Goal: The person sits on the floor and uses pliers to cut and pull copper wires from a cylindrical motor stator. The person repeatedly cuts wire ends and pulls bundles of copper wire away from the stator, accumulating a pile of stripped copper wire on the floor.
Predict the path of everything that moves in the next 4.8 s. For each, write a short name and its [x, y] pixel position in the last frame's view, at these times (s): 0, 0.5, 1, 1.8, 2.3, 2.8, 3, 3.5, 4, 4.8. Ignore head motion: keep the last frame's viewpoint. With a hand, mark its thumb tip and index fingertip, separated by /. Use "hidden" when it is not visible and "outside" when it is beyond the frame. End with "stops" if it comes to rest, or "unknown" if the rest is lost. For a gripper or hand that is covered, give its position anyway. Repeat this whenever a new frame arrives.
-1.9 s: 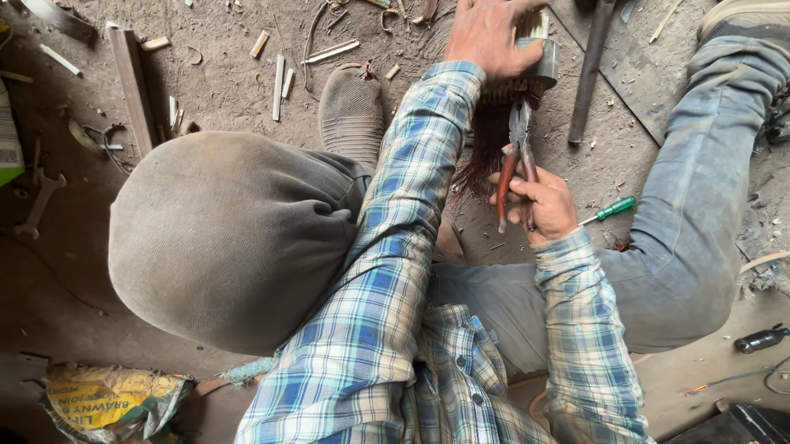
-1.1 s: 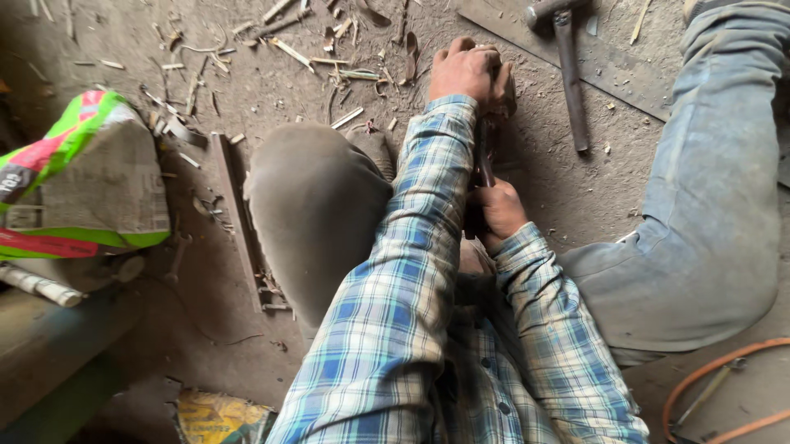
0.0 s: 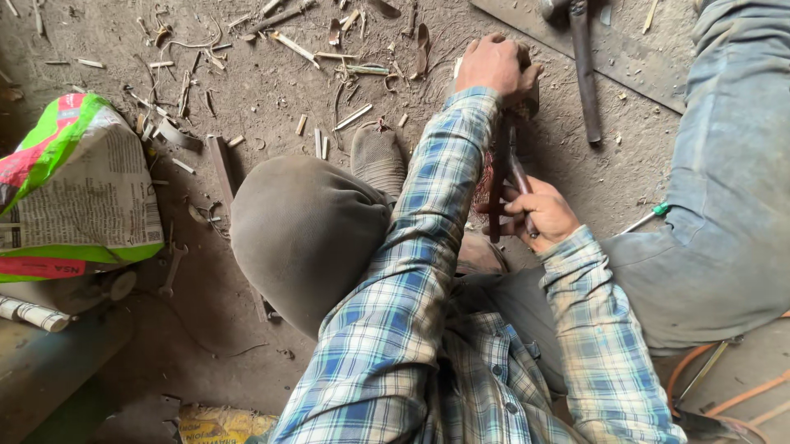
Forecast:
red-handled pliers: [510, 173] [508, 174] [495, 169] [497, 180] [496, 177] [487, 177] [488, 176] [485, 176] [487, 208] [519, 208]
cylindrical motor stator: [512, 89] [515, 93] [514, 95] [513, 95] [508, 99] [509, 102] [511, 100] [517, 108] [509, 103] [494, 99]
left hand: [537, 67]/[521, 55] [536, 67]/[524, 58] [536, 62]/[519, 60] [529, 68]/[502, 59] [528, 71]/[517, 62] [532, 86]/[514, 73] [530, 80]/[513, 67] [536, 85]/[521, 74] [520, 55]/[514, 31] [492, 130]/[493, 135]
right hand: [513, 206]/[494, 177] [502, 194]/[493, 183] [487, 191]/[483, 188] [499, 206]/[486, 189] [501, 198]/[485, 183] [485, 191]/[478, 188] [481, 192]/[477, 192] [487, 200]/[478, 193] [496, 242]/[486, 222] [523, 147]/[521, 140]

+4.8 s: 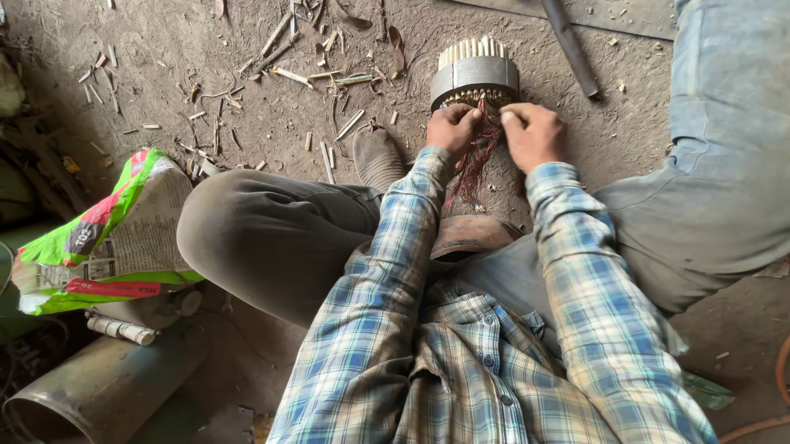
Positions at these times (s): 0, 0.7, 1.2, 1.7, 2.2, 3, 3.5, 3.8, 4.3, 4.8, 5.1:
red-handled pliers: [523, 185] [523, 185] [535, 137] [536, 133] [539, 145] [479, 165] [485, 152] [496, 147] [485, 150] [487, 181] [489, 215]
cylindrical motor stator: [475, 78] [475, 78] [475, 78] [475, 78] [475, 78] [479, 71] [488, 69] [504, 72] [498, 74] [486, 69] [479, 99]
left hand: [479, 107]/[484, 112] [472, 114]/[476, 118] [484, 118]/[484, 115] [484, 116]/[484, 114] [488, 117]/[480, 117] [443, 68]/[445, 55] [462, 40]/[459, 22] [510, 44]/[501, 33] [503, 47]/[492, 48] [483, 37]/[470, 27] [495, 48]/[484, 49]
right hand: [508, 114]/[507, 109] [528, 92]/[531, 93] [513, 179]/[563, 139] [521, 161]/[552, 148] [543, 180]/[532, 146] [487, 180]/[480, 164] [482, 172]/[478, 167] [490, 170]/[476, 169] [477, 166]/[462, 166] [481, 213]/[475, 200] [485, 250]/[476, 227]

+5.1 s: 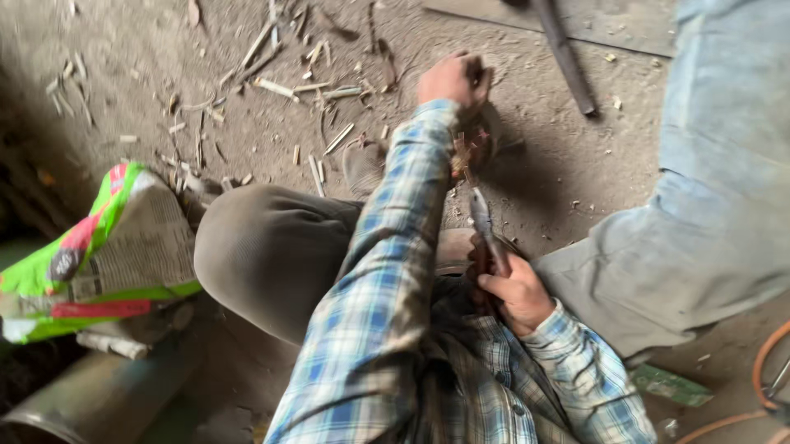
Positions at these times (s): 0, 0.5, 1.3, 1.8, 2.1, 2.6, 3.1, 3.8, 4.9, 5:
red-handled pliers: [486, 244] [531, 249] [481, 210] [493, 206] [494, 208] [530, 267] [482, 231] [463, 213] [521, 259] [515, 280]
cylindrical motor stator: [474, 117] [463, 118] [485, 131] [484, 131] [481, 132] [474, 122] [481, 129] [483, 132] [462, 123] [467, 137]
left hand: [491, 69]/[480, 67] [439, 67]/[436, 82] [465, 84]/[461, 104] [465, 87]/[460, 104] [486, 99]/[469, 102] [463, 79]/[459, 86] [464, 82]/[459, 105] [467, 91]/[461, 109] [443, 86]/[446, 95] [462, 95]/[453, 94]
right hand: [482, 281]/[473, 255] [537, 294]/[519, 237] [491, 235]/[469, 211] [499, 225]/[482, 206] [495, 225]/[483, 211] [525, 296]/[515, 266] [501, 279]/[474, 232] [477, 233]/[462, 221] [519, 290]/[502, 272] [518, 312]/[498, 281]

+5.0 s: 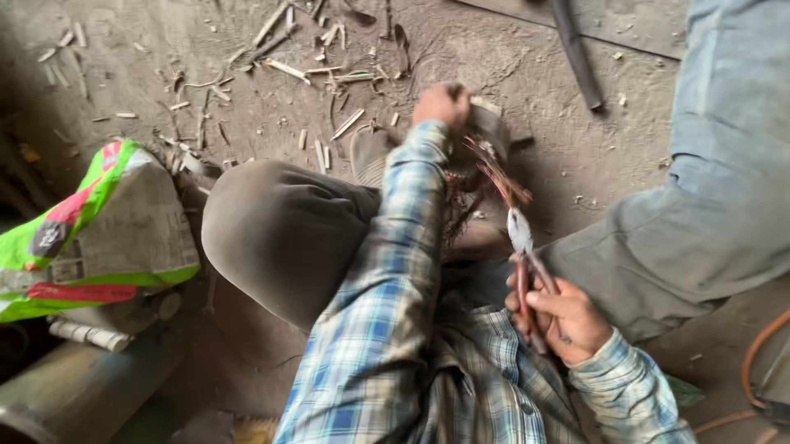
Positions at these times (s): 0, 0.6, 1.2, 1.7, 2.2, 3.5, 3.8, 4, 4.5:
red-handled pliers: [527, 265] [647, 121] [601, 113] [566, 108] stops
cylindrical motor stator: [476, 128] [482, 115] [485, 114] [489, 120] [492, 123] [499, 89] [482, 70] [470, 57] [463, 45]
left hand: [476, 84]/[465, 85] [442, 56]/[450, 66] [457, 66]/[470, 92] [449, 65]/[464, 86] [450, 65]/[463, 87] [478, 63]/[476, 70] unknown
right hand: [531, 297]/[509, 267] [639, 166]/[647, 137] [481, 125]/[486, 102] [541, 142]/[536, 139] [639, 84]/[627, 105] [540, 116]/[548, 120] [526, 87]/[524, 76] [522, 94]/[515, 74] [602, 50]/[592, 58]

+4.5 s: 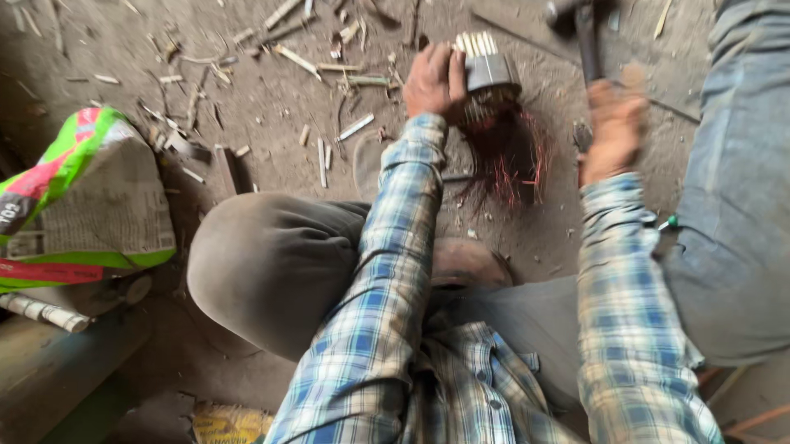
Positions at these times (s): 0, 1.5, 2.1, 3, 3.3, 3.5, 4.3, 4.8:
red-handled pliers: [581, 142] [536, 172] [500, 158] [498, 161] [519, 178] [518, 191] [477, 213] [477, 213]
cylindrical motor stator: [483, 74] [489, 81] [491, 76] [498, 73] stops
left hand: [457, 50]/[453, 59] [490, 40]/[486, 21] [490, 38]/[483, 29] [499, 35]/[485, 25] [490, 28]/[479, 27] [493, 22]/[480, 22] [498, 25]/[484, 26] [494, 26]/[479, 29]
right hand: [617, 105]/[605, 109] [528, 217]/[517, 180] [492, 190]/[496, 157] [496, 200]/[500, 194] [524, 218]/[529, 209] [515, 229]/[515, 204] [500, 136]/[512, 118] [513, 132]/[514, 138]

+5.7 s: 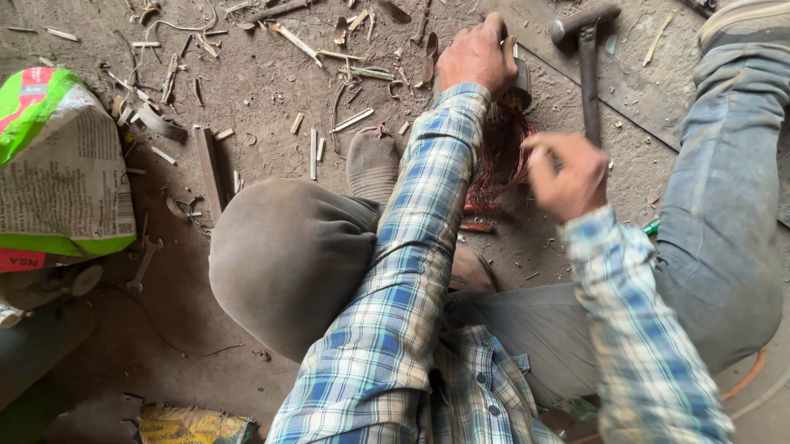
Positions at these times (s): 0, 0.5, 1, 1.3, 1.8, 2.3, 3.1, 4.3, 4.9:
cylindrical motor stator: [507, 84] [507, 83] [508, 88] [509, 85] [509, 97] [504, 105] [483, 80] stops
bundle of copper wire: hidden hidden hidden hidden hidden [643, 238] outside [600, 432] [751, 291]
left hand: [510, 36]/[495, 33] [509, 38]/[495, 35] [516, 46]/[506, 40] [515, 46]/[503, 36] [529, 53]/[515, 44] [519, 36]/[494, 36] outside outside/[551, 417] [712, 305]/[724, 265]
right hand: [535, 154]/[524, 139] [517, 124]/[515, 118] [513, 138]/[518, 134] [507, 133]/[511, 132] [506, 132]/[501, 143] [656, 270]/[638, 290] outside outside [748, 288]/[770, 275]

